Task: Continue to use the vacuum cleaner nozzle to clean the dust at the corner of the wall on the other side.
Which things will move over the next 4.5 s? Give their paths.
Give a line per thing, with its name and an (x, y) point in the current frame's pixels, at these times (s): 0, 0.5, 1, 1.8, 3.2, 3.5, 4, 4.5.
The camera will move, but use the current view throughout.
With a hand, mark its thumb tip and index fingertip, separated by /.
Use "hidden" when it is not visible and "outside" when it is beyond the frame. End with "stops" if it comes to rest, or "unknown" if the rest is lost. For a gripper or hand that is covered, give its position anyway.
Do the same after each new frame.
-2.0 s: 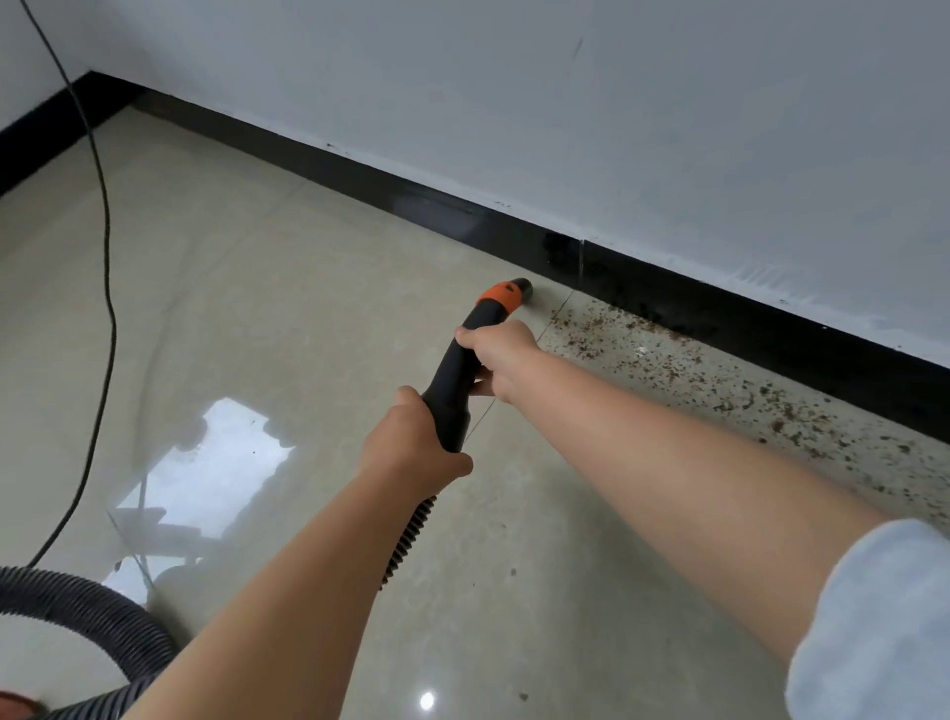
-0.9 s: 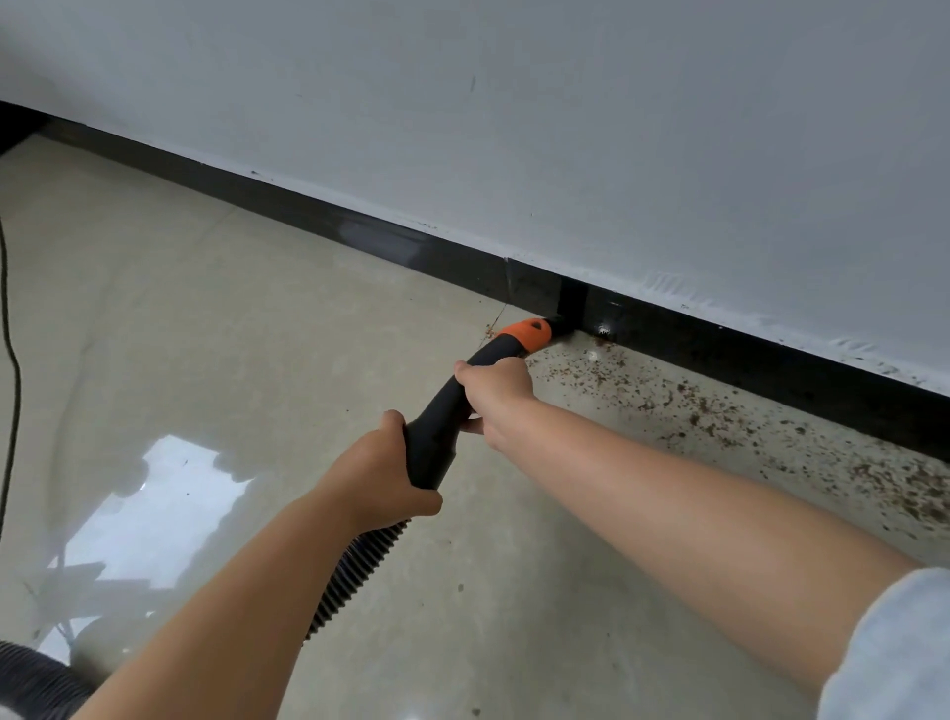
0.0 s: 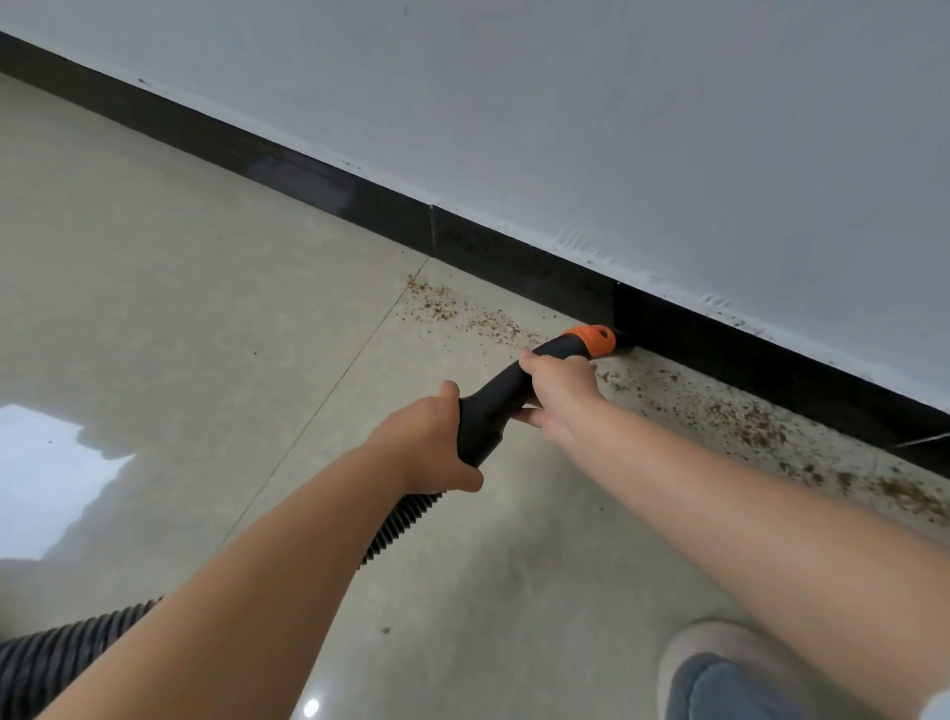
black vacuum hose with orange-collared nozzle: (506, 390) (433, 372) (354, 348) (304, 314) (266, 294) (255, 361) (258, 399) (310, 376)
left hand: (476, 471)/(457, 421) (416, 453)/(383, 415) (346, 427)/(311, 396) (316, 382)/(273, 356) (278, 360)/(234, 334) (251, 442)/(211, 407) (238, 493)/(198, 447) (309, 456)/(268, 417)
right hand: (513, 357)/(529, 364) (440, 338)/(455, 337) (357, 315)/(372, 318) (292, 287)/(310, 288) (264, 275)/(282, 270) (248, 325)/(277, 328) (261, 361)/(287, 369) (306, 351)/(329, 355)

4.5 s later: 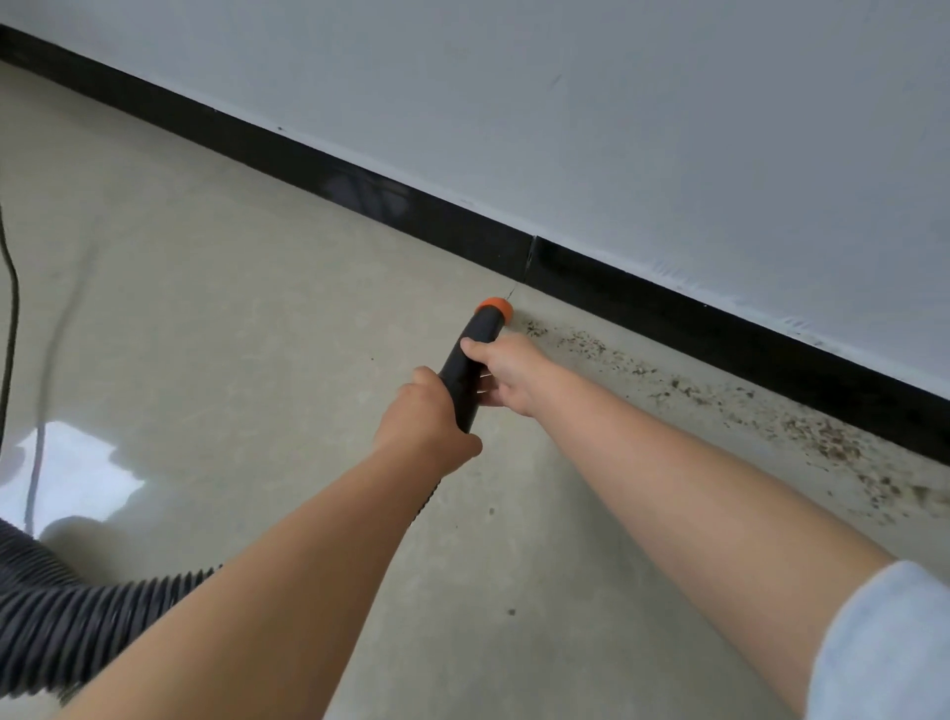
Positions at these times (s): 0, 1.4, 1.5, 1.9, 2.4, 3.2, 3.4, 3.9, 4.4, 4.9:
black vacuum hose with orange-collared nozzle: (462, 368) (498, 384) (500, 378) (511, 370) (516, 381) (536, 394) (513, 414) (546, 414) (541, 412) (471, 480)
left hand: (464, 436)/(433, 399) (497, 463)/(467, 416) (499, 458)/(470, 411) (510, 449)/(482, 402) (507, 461)/(482, 409) (537, 470)/(511, 427) (514, 494)/(484, 448) (551, 494)/(519, 449) (539, 491)/(511, 448) (458, 574)/(434, 523)
right hand: (458, 346)/(465, 354) (500, 361)/(497, 367) (500, 357)/(496, 364) (512, 349)/(509, 349) (519, 361)/(512, 360) (537, 371)/(537, 364) (517, 388)/(528, 381) (545, 389)/(552, 382) (543, 386)/(549, 382) (480, 448)/(495, 445)

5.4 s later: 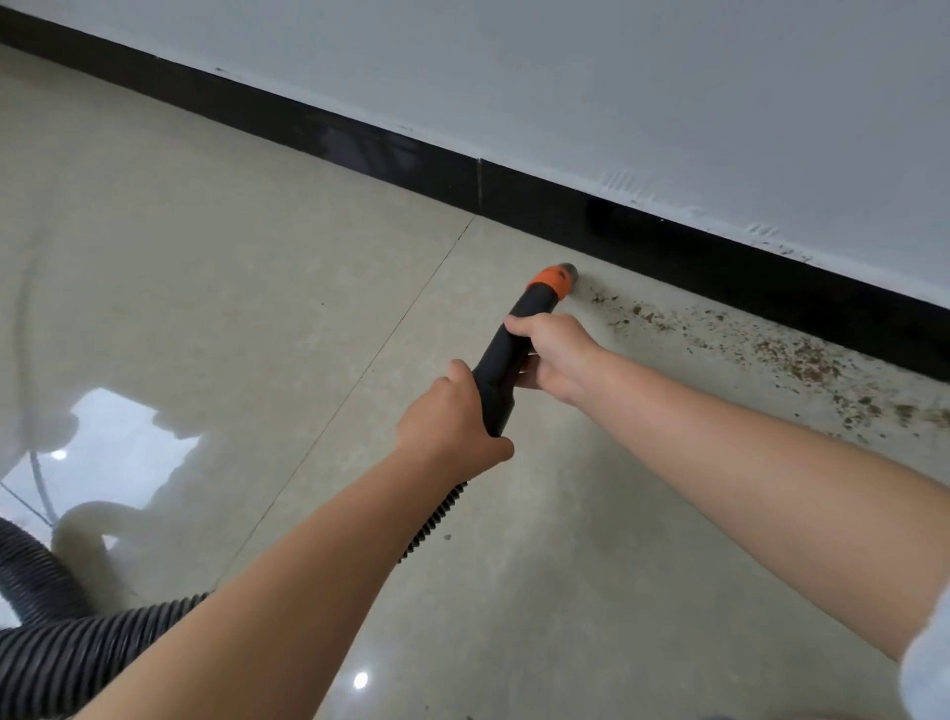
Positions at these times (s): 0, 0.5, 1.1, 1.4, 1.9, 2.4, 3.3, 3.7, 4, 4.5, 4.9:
black vacuum hose with orange-collared nozzle: (502, 356) (486, 374) (536, 349) (483, 391) (465, 445) (526, 409) (439, 358) (523, 391) (560, 361) (525, 366) (533, 382)
left hand: (500, 436)/(466, 396) (471, 449)/(447, 407) (527, 429)/(498, 390) (466, 469)/(442, 425) (436, 532)/(413, 483) (511, 490)/(481, 448) (433, 434)/(400, 402) (502, 467)/(476, 423) (549, 439)/(519, 395) (508, 437)/(480, 395) (508, 453)/(482, 406)
right hand: (499, 323)/(506, 326) (490, 339)/(503, 345) (533, 317)/(544, 324) (484, 360)/(505, 360) (469, 413)/(491, 414) (529, 375)/(537, 382) (441, 323)/(454, 332) (533, 357)/(540, 366) (563, 332)/(566, 337) (534, 340)/(547, 340) (542, 360)/(552, 353)

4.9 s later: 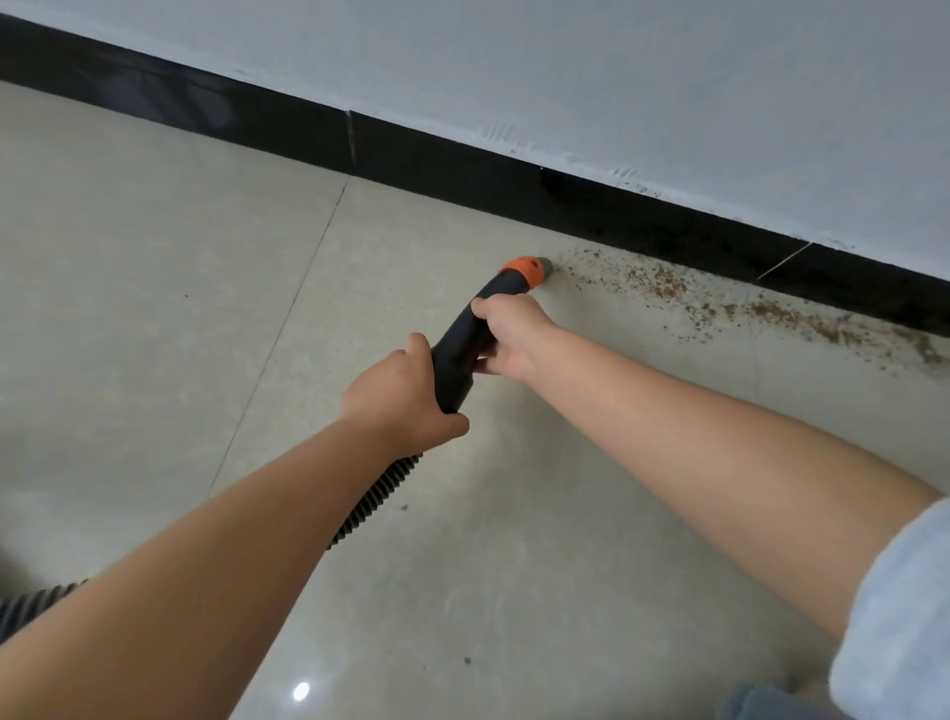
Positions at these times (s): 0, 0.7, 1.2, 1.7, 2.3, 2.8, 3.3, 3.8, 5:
black vacuum hose with orange-collared nozzle: (465, 337) (514, 355) (526, 339) (539, 384) (574, 325) (468, 318) (465, 300) (555, 326) (666, 313)
left hand: (455, 409)/(421, 370) (516, 430)/(482, 394) (528, 413)/(495, 380) (540, 455)/(512, 423) (582, 394)/(553, 361) (492, 390)/(452, 371) (483, 364)/(446, 336) (564, 395)/(534, 362) (665, 377)/(638, 339)
right hand: (469, 314)/(473, 307) (518, 327)/(512, 329) (531, 314)/(524, 313) (546, 355)/(540, 350) (572, 294)/(567, 300) (467, 280)/(467, 286) (471, 263)/(472, 275) (559, 297)/(556, 303) (671, 287)/(667, 294)

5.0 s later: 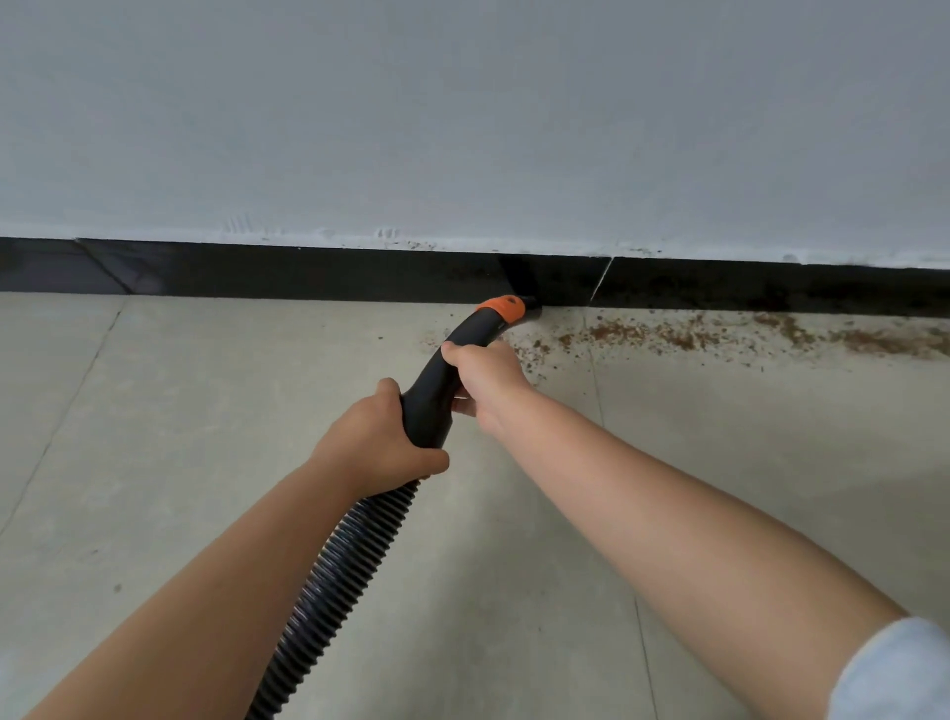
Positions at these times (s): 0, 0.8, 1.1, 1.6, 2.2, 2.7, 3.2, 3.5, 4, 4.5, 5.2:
black vacuum hose with orange-collared nozzle: (438, 379) (573, 372) (411, 417) (130, 445) (324, 394) (416, 389) (75, 453) (32, 506) (206, 461) (329, 433) (372, 436)
left hand: (438, 457)/(402, 418) (572, 443)/(541, 403) (415, 496)/(383, 457) (159, 500)/(117, 495) (334, 455)/(304, 431) (421, 449)/(385, 426) (107, 527)/(39, 520) (47, 582)/outside (196, 541)/(143, 520) (314, 515)/(270, 483) (370, 504)/(327, 488)
right hand: (439, 347)/(454, 351) (575, 345)/(587, 348) (413, 377)/(437, 376) (125, 414)/(164, 413) (327, 368)/(345, 367) (419, 364)/(426, 361) (78, 420)/(106, 415) (35, 463)/(82, 457) (213, 425)/(233, 428) (336, 406)/(335, 412) (367, 409)/(377, 408)

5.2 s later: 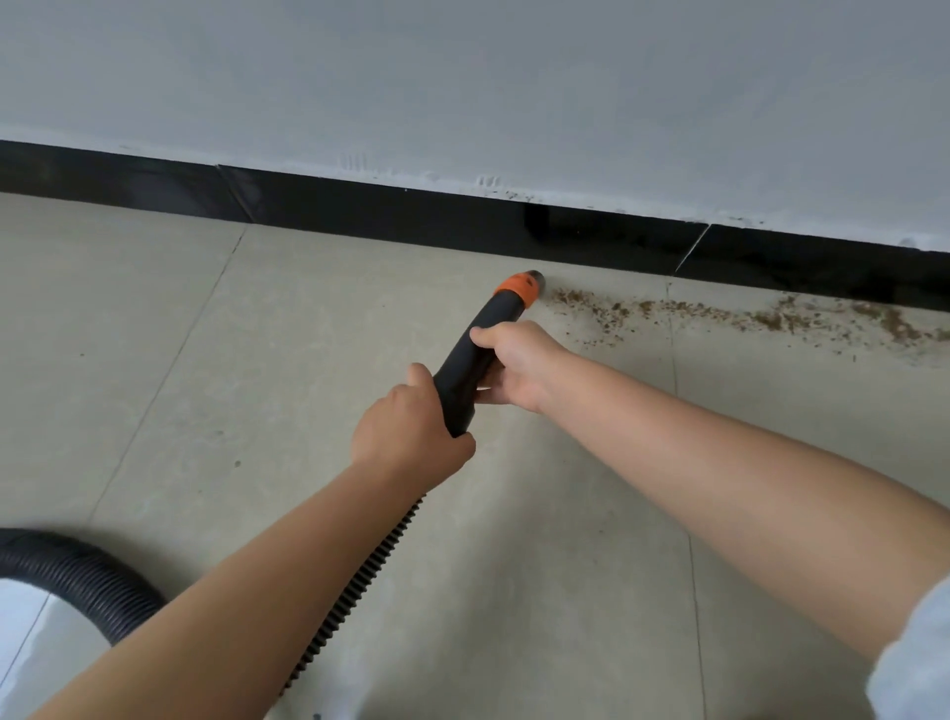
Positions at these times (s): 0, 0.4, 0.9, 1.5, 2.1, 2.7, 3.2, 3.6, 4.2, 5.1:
black vacuum hose with orange-collared nozzle: (465, 361) (297, 415) (290, 390) (382, 406) (488, 372) (456, 398) (500, 429) (505, 361) (520, 447) (552, 423)
left hand: (459, 419)/(425, 398) (301, 473)/(249, 460) (284, 454)/(243, 428) (355, 476)/(324, 434) (473, 427)/(445, 402) (435, 460)/(407, 426) (477, 483)/(450, 452) (493, 417)/(466, 389) (503, 495)/(472, 466) (536, 477)/(509, 442)
right hand: (463, 336)/(467, 340) (301, 382)/(318, 379) (290, 360)/(314, 360) (397, 381)/(397, 384) (489, 335)/(490, 346) (465, 363)/(472, 373) (506, 392)/(511, 399) (507, 329)/(512, 338) (530, 410)/(536, 417) (563, 393)/(561, 401)

